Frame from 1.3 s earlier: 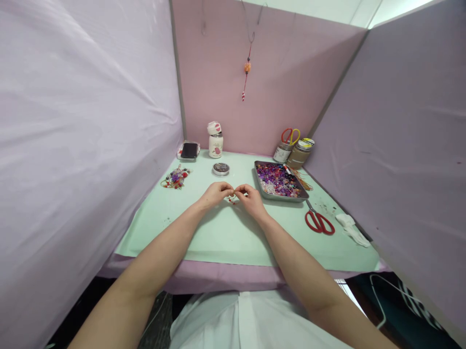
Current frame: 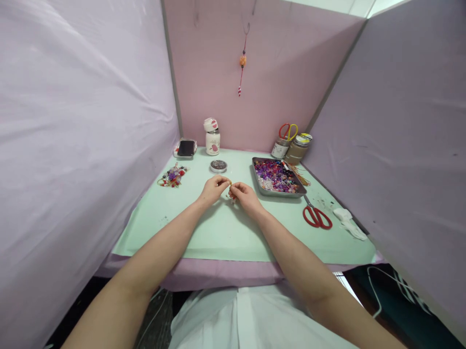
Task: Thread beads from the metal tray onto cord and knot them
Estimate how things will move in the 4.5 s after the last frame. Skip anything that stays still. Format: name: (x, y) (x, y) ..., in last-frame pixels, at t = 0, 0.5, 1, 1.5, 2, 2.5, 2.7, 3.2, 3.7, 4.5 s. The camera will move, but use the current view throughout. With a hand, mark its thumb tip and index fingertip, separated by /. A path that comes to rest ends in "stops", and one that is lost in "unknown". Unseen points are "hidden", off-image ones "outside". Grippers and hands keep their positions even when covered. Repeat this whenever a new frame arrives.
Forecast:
left hand: (229, 183)/(230, 184) (230, 181)/(230, 183) (230, 183)/(231, 185) (228, 182)/(229, 185) (233, 184)/(233, 187) (228, 180)/(228, 184) (229, 178)/(233, 185) (237, 195)/(236, 190) (228, 182)/(227, 184) (229, 181)/(230, 184)
right hand: (231, 187)/(231, 190) (232, 186)/(233, 189) (233, 185)/(233, 188) (233, 186)/(231, 189) (232, 188)/(232, 192) (231, 187)/(230, 187) (240, 179)/(237, 179) (248, 177)/(245, 176) (249, 176)/(246, 177) (241, 180)/(242, 181)

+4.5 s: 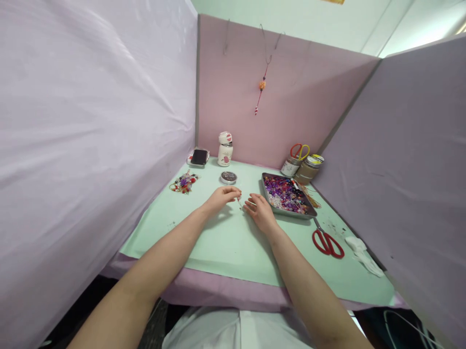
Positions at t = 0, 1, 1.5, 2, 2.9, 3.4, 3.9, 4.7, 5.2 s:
beaded gold cord charm: (240, 202) (245, 205) (248, 200) (251, 200) (256, 194) (210, 179) (185, 185) stops
left hand: (241, 193)/(241, 196) (246, 201)/(243, 200) (248, 204)/(248, 204) (250, 210)/(248, 213) (251, 209)/(249, 211) (242, 213)/(244, 214) unknown
right hand: (252, 194)/(252, 195) (249, 195)/(249, 197) (257, 192)/(257, 194) (264, 189)/(264, 192) (269, 183)/(269, 185) (216, 160)/(218, 162) (224, 222)/(217, 224) (237, 209)/(233, 208) (248, 176)/(247, 175)

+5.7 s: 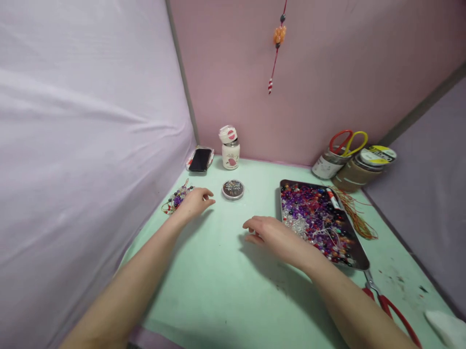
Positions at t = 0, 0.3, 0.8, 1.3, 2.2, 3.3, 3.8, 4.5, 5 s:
left hand: (215, 201)/(213, 198) (239, 195)/(230, 179) (239, 194)/(234, 180) (239, 196)/(233, 180) (232, 212)/(237, 202) (235, 228)/(234, 228) (239, 234)/(237, 234) (239, 237)/(239, 239) (237, 229)/(237, 232)
right hand: (249, 236)/(246, 233) (257, 226)/(254, 224) (258, 175)/(252, 173) (256, 177)/(255, 180) (271, 226)/(270, 234) (247, 255)/(244, 255) (242, 233)/(241, 230) stops

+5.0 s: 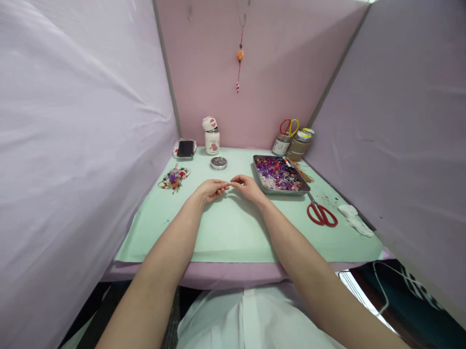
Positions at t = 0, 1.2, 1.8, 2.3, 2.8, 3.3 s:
thin clear threading line: (229, 184) (225, 183) (223, 187) (221, 191) (229, 187) (232, 185)
left hand: (228, 184)/(229, 185) (227, 178)/(228, 178) (222, 177)/(222, 175) (220, 177)/(221, 176) (231, 183)/(230, 185) (234, 186)/(232, 187)
right hand: (231, 182)/(232, 183) (225, 183)/(225, 189) (224, 192)/(227, 196) (223, 197)/(226, 202) (231, 195)/(227, 192) (234, 176)/(229, 182)

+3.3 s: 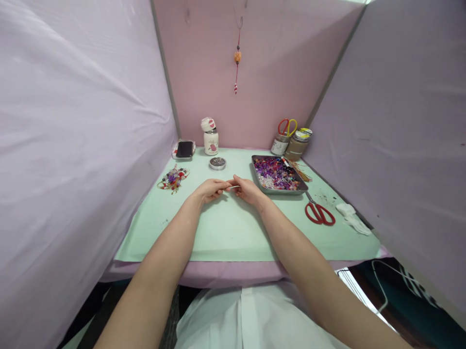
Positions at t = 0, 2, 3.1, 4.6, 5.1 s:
large red-handled scissors: (317, 210) hidden (236, 191) (323, 215) (323, 215)
thin clear threading line: (230, 185) (221, 180) (220, 183) (232, 183) (237, 180)
left hand: (232, 185)/(230, 187) (222, 181)/(218, 181) (222, 182)/(219, 183) (231, 182)/(229, 184) (228, 175)/(234, 184)

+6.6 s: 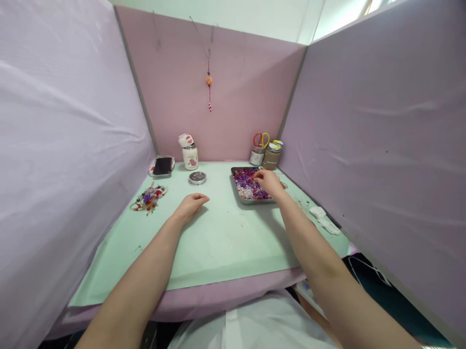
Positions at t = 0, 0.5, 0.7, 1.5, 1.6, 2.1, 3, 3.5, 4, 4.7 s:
right hand: (255, 179)/(253, 179) (250, 185)/(248, 187) (250, 186)/(248, 188) (215, 193)/(217, 191) stops

